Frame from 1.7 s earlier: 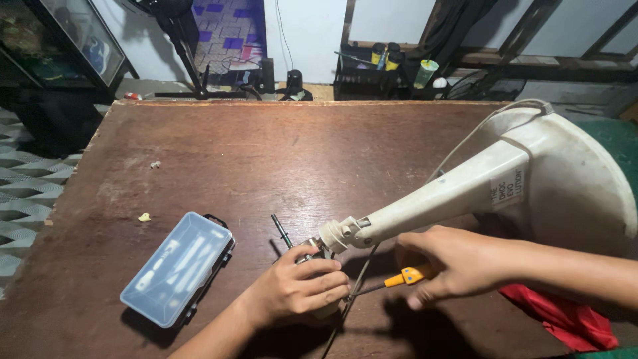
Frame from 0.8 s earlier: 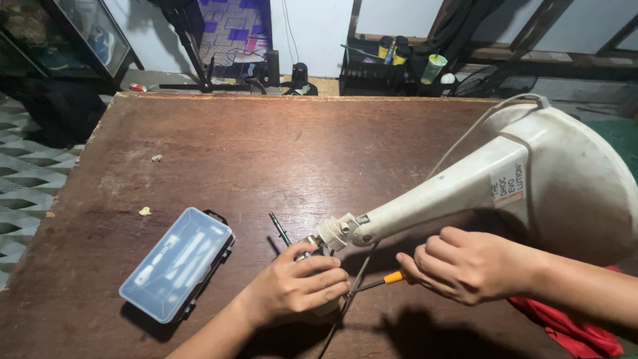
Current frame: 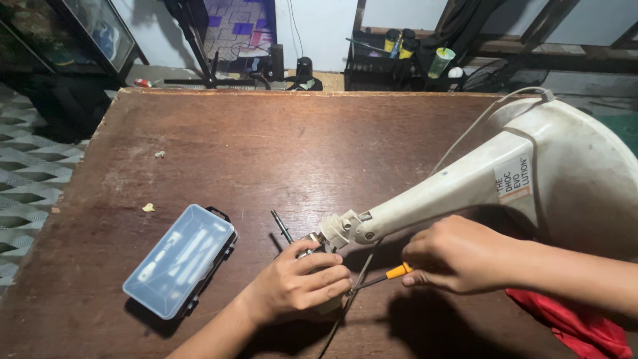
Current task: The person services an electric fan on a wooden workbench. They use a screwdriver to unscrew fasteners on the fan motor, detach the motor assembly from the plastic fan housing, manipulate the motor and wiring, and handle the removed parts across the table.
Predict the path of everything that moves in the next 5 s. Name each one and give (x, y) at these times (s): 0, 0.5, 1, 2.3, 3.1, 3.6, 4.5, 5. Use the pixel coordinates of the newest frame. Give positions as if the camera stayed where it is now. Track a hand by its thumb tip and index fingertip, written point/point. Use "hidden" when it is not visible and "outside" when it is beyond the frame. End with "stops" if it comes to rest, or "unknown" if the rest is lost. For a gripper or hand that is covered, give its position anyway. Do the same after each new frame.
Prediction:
white electric fan stand with motor: (480, 176) (477, 172) (476, 172) (475, 169) (470, 165) (469, 167) (451, 162) (424, 145)
orange-handled screwdriver: (399, 270) (396, 272) (393, 270) (396, 264) (394, 256) (395, 255) (409, 250) (402, 242)
left hand: (334, 287)/(347, 282) (334, 285)/(346, 278) (335, 284)/(347, 277) (339, 297)/(349, 274) (339, 300)/(348, 272) (341, 301)/(349, 272) (342, 321)/(345, 264) (320, 266)/(343, 255)
right hand: (417, 282)/(418, 260) (430, 280)/(405, 254) (436, 259)/(405, 247) (436, 256)/(406, 239) (417, 260)/(400, 239) (428, 253)/(407, 234) (417, 255)/(423, 256) (405, 251)/(408, 240)

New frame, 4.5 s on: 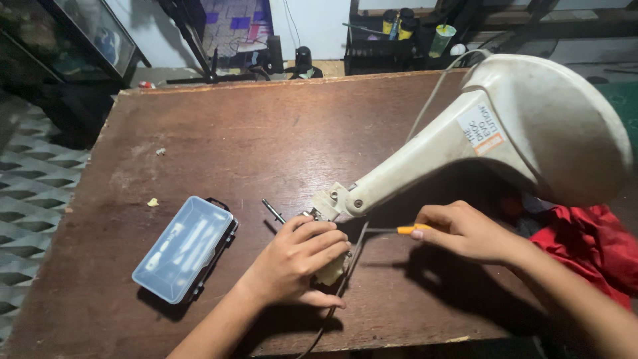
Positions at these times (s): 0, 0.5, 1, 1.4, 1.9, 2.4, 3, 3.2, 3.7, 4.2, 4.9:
white electric fan stand with motor: (449, 141) (421, 126) (417, 127) (422, 121) (424, 122) (425, 120) (414, 127) (406, 127) (401, 125) (374, 103) (342, 100)
orange-handled screwdriver: (408, 230) (403, 224) (400, 227) (406, 228) (410, 223) (420, 208) (414, 208) (414, 207) (425, 209) stops
left hand: (342, 300)/(343, 246) (320, 249)/(342, 238) (323, 247)/(340, 235) (309, 231)/(320, 201) (308, 228)/(315, 199) (241, 200)/(265, 175) (307, 246)/(304, 195) (301, 243)/(299, 195) (300, 237)/(304, 186) (296, 244)/(301, 189) (306, 236)/(288, 188)
right hand: (416, 234)/(423, 236) (406, 232)/(409, 222) (404, 235)/(408, 223) (412, 236)/(414, 225) (412, 231)/(419, 219) (421, 218)/(431, 205) (414, 217)/(424, 204) (410, 216)/(419, 203) (539, 163)/(636, 152) (532, 107)/(554, 82) (396, 143)/(436, 94)

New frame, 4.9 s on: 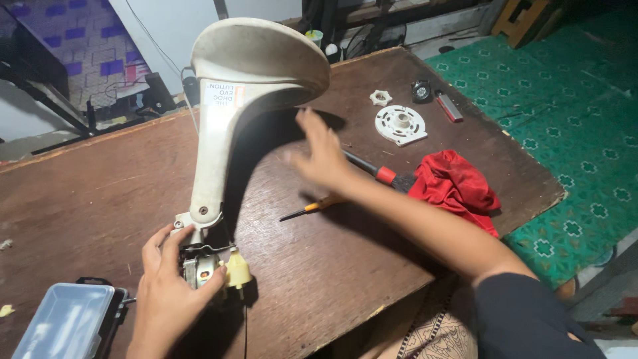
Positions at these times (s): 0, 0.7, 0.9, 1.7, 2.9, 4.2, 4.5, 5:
white electric fan stand with motor: (219, 125) (205, 127) (206, 125) (221, 126) (250, 120) (246, 116) (247, 118) (252, 114)
left hand: (220, 271)/(186, 230) (178, 290)/(154, 288) (190, 279)/(169, 287) (214, 283)/(173, 285) (247, 280)/(199, 278) (209, 208)/(208, 193) (211, 208)/(216, 198) (212, 214)/(212, 206)
right hand: (277, 151)/(295, 97) (295, 225)/(296, 207) (291, 226)/(294, 208) (355, 139)/(351, 128) (262, 219)/(253, 216) (192, 219)/(190, 219) (188, 216)/(195, 212) (210, 208)/(213, 205)

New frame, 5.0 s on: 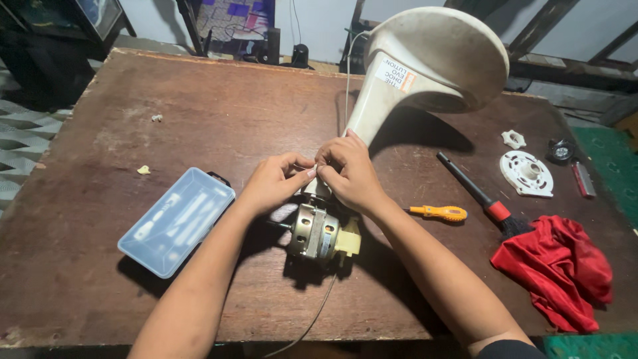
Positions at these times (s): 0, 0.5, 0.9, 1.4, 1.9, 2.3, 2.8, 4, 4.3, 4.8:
black brush with red collar: (483, 198) (483, 198) (483, 198) (483, 198) (483, 190) (399, 169) (351, 148) (441, 155) (430, 169) (427, 164)
left hand: (317, 171)/(315, 165) (310, 174)/(309, 164) (313, 178)/(309, 165) (308, 172)/(307, 167) (308, 157)/(301, 157) (316, 161)/(307, 159) (318, 161)/(309, 158) (314, 172)/(316, 167) (304, 180)/(310, 171) (298, 168)/(301, 160)
right hand: (320, 165)/(324, 164) (317, 176)/(324, 171) (319, 171)/(322, 169) (342, 180)/(334, 161) (485, 203)/(496, 190) (347, 182)/(348, 158) (339, 165)/(347, 155) (435, 173)/(444, 150) (443, 188)/(440, 168) (435, 180)/(433, 163)

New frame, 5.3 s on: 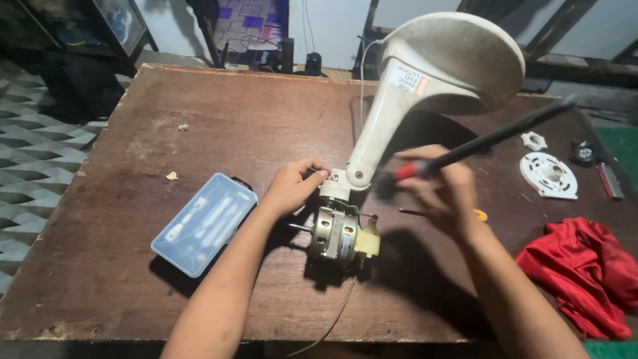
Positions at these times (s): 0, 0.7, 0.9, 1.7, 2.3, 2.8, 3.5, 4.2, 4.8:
orange-handled screwdriver: (447, 213) (447, 213) (447, 213) (447, 213) (447, 213) (447, 213) (447, 213) (447, 213) (462, 207)
black brush with red collar: (464, 152) (378, 165) (347, 146) (364, 175) (366, 138) (370, 149) (471, 179) (471, 183) (486, 189)
left hand: (329, 170)/(331, 169) (329, 165)/(330, 165) (329, 164)/(331, 165) (328, 166)/(326, 168) (320, 166)/(327, 162) (328, 165)/(328, 168) (323, 180)/(328, 170) (315, 187)/(324, 176) (315, 186)/(318, 177)
right hand: (405, 184)/(409, 164) (343, 177)/(346, 166) (342, 181)/(346, 170) (344, 192)/(343, 174) (338, 176)/(336, 159) (359, 161)/(356, 140) (470, 192)/(466, 171) (463, 212)/(460, 197) (458, 228)/(457, 210)

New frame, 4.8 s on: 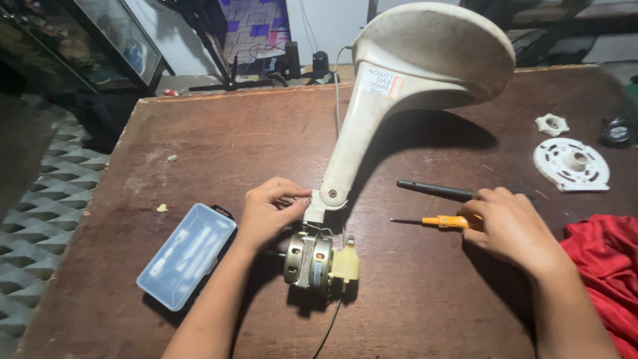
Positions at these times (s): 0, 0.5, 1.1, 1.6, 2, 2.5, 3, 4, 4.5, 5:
orange-handled screwdriver: (439, 221) (423, 187) (320, 174) (315, 179) stops
right hand: (465, 230)/(463, 210) (431, 187)/(439, 150) (330, 187)/(322, 143) (325, 191)/(313, 149) (327, 196)/(309, 155) (327, 186)/(307, 153) (323, 186)/(309, 151) (323, 185)/(315, 159) (324, 185)/(316, 157) (315, 189)/(317, 163)

